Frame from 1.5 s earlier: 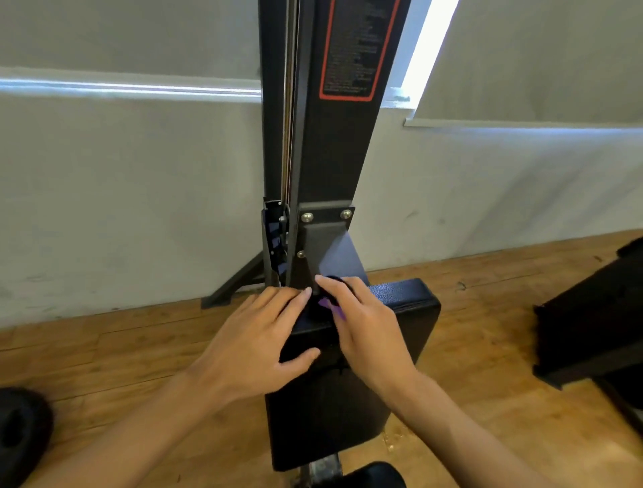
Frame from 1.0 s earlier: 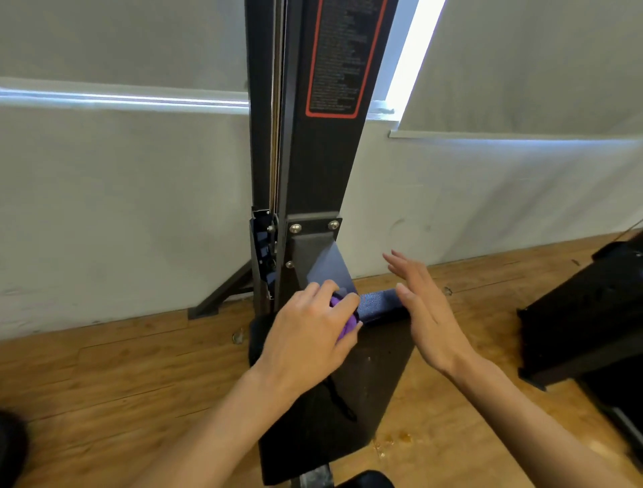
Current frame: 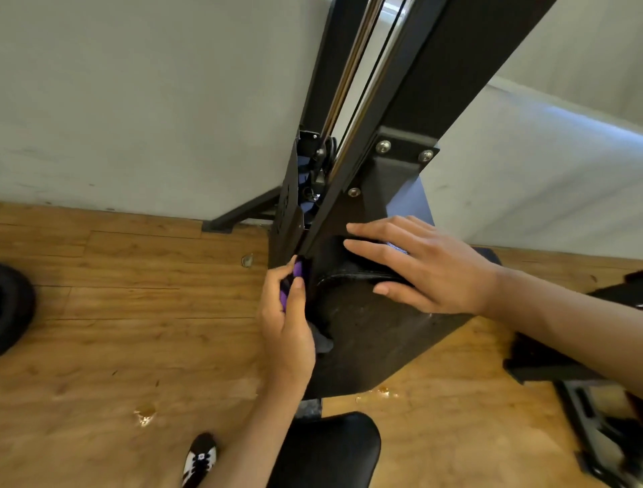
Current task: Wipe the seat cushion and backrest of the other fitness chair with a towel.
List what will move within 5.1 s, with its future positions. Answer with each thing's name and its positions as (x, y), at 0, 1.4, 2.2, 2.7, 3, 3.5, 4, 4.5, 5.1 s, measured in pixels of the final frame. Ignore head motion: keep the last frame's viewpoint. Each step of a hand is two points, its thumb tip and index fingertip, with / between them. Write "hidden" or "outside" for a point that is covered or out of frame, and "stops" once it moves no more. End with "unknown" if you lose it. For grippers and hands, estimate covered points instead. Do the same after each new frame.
purple and dark gray towel: (297, 289) (293, 294) (294, 282) (295, 283) (300, 271) (285, 319) (272, 347) (268, 361) (260, 372)
left hand: (296, 273)/(305, 262) (295, 282)/(302, 268) (297, 273)/(304, 256) (300, 274)/(304, 258) (307, 256)/(312, 237) (292, 308)/(299, 297) (277, 338)/(283, 323) (270, 356)/(275, 341) (261, 371)/(267, 359)
right hand: (368, 274)/(346, 232) (341, 279)/(351, 230) (340, 277)/(350, 228) (341, 279)/(350, 228) (337, 280)/(346, 229) (340, 280)/(330, 230) stops

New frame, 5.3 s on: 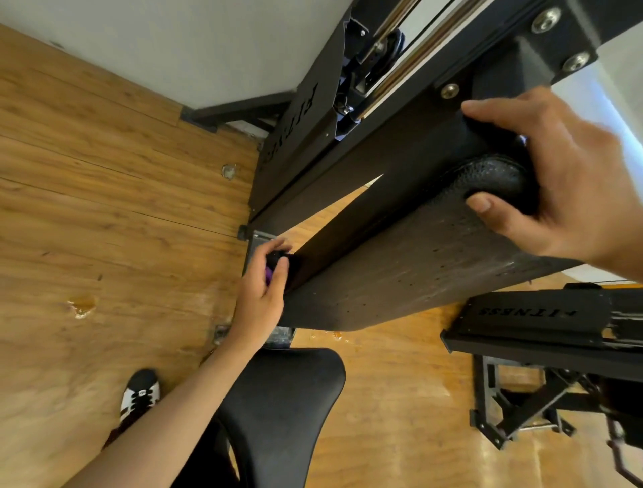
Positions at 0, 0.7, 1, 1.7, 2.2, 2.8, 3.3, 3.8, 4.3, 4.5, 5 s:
purple and dark gray towel: (272, 268) (408, 161) (394, 157) (323, 235) (279, 276) (271, 265) (437, 122) (271, 289) (263, 281) (281, 257) (370, 193)
left hand: (280, 262)/(284, 244) (421, 146)/(440, 121) (400, 156)/(415, 117) (331, 225)/(342, 200) (280, 266)/(293, 252) (264, 258)/(277, 250) (459, 90)/(469, 72) (268, 283)/(284, 261) (264, 276)/(281, 267) (279, 244)/(301, 239) (395, 171)/(402, 142)

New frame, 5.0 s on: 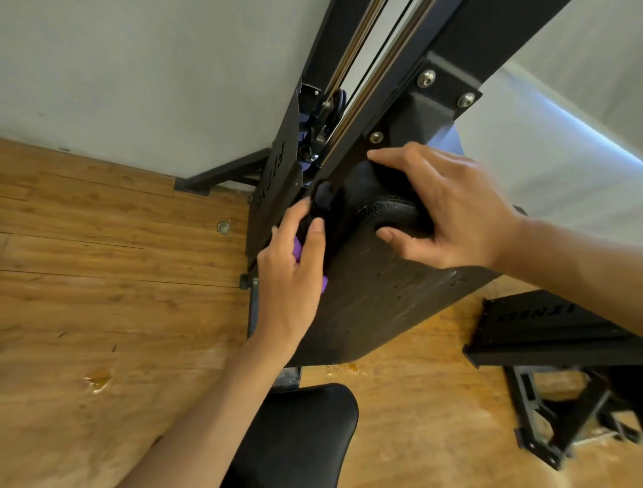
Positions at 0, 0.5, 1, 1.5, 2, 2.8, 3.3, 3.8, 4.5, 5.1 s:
purple and dark gray towel: (306, 238) (329, 207) (244, 346) (300, 236) (290, 266) (245, 347) (327, 199) (387, 174) (445, 176) (473, 287)
left hand: (320, 218)/(325, 193) (344, 183)/(349, 165) (247, 338)/(252, 330) (296, 219)/(315, 214) (292, 252)/(303, 251) (252, 329)/(255, 325) (349, 180)/(353, 182) (415, 163)/(417, 161) (503, 79)/(471, 131) (498, 231)/(504, 227)
right hand: (376, 221)/(374, 151) (375, 219)/(374, 153) (378, 220)/(379, 153) (375, 222)/(374, 153) (376, 220)/(374, 153) (379, 219)/(379, 152) (375, 219)/(374, 152) (426, 173)/(407, 108) (440, 166)/(495, 143) (478, 284)/(537, 298)

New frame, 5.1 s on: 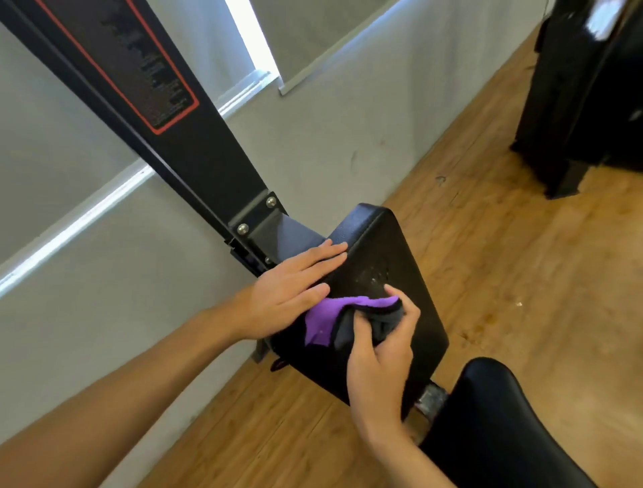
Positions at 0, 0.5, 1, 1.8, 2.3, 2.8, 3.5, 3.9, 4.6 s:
purple and dark gray towel: (350, 321) (330, 321) (345, 255) (327, 318) (346, 280) (374, 238) (336, 313) (390, 223) (298, 353)
left hand: (327, 283)/(344, 254) (318, 278)/(336, 250) (316, 278)/(334, 248) (311, 284)/(333, 250) (311, 284)/(332, 250) (311, 282)/(332, 248) (321, 293)/(333, 252) (315, 287)/(332, 253) (317, 285)/(331, 254)
right hand: (355, 310)/(382, 283) (339, 334)/(358, 300) (360, 229)/(384, 207) (311, 320)/(326, 288) (336, 283)/(347, 256) (366, 240)/(381, 216) (323, 315)/(340, 285) (380, 226)/(397, 200) (282, 353)/(304, 320)

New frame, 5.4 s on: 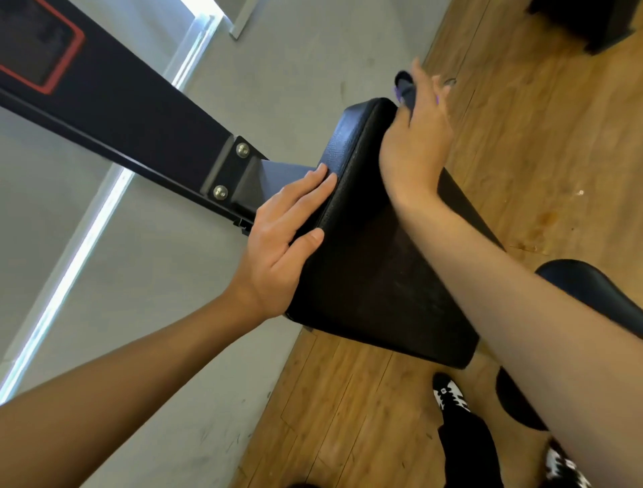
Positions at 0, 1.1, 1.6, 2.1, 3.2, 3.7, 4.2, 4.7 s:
purple and dark gray towel: (409, 93) (404, 132) (410, 150) (398, 176) (425, 134) (399, 186) (388, 203) (354, 284)
left hand: (316, 226)/(327, 179) (316, 225)/(325, 179) (319, 229)/(344, 187) (316, 231)/(344, 193) (318, 231)/(344, 195) (321, 234)/(336, 185) (333, 236)/(333, 171) (321, 233)/(328, 180)
right hand: (405, 107)/(421, 55) (383, 144)/(398, 95) (398, 153)/(417, 104) (380, 180)/(402, 131) (410, 141)/(426, 96) (381, 190)/(396, 143) (371, 209)/(387, 159) (337, 297)/(340, 249)

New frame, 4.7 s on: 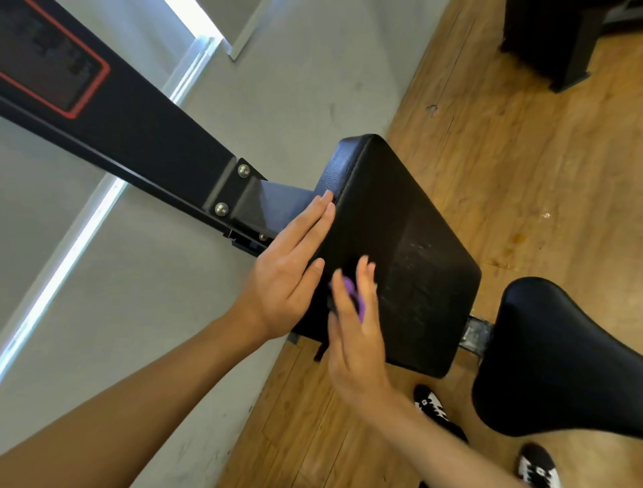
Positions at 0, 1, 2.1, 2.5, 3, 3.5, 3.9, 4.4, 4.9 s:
purple and dark gray towel: (347, 298) (354, 257) (397, 195) (421, 163) (409, 192) (390, 257) (378, 294) (407, 227) (431, 185)
left hand: (318, 251)/(325, 204) (318, 250)/(326, 207) (312, 252)/(324, 206) (315, 256)/(325, 208) (325, 262)/(338, 221) stops
right hand: (330, 310)/(335, 266) (334, 273)/(344, 230) (384, 204)/(395, 171) (410, 167)/(435, 135) (396, 193)/(420, 160) (371, 259)/(393, 220) (356, 306)/(371, 268) (391, 239)/(402, 206) (416, 190)/(427, 164)

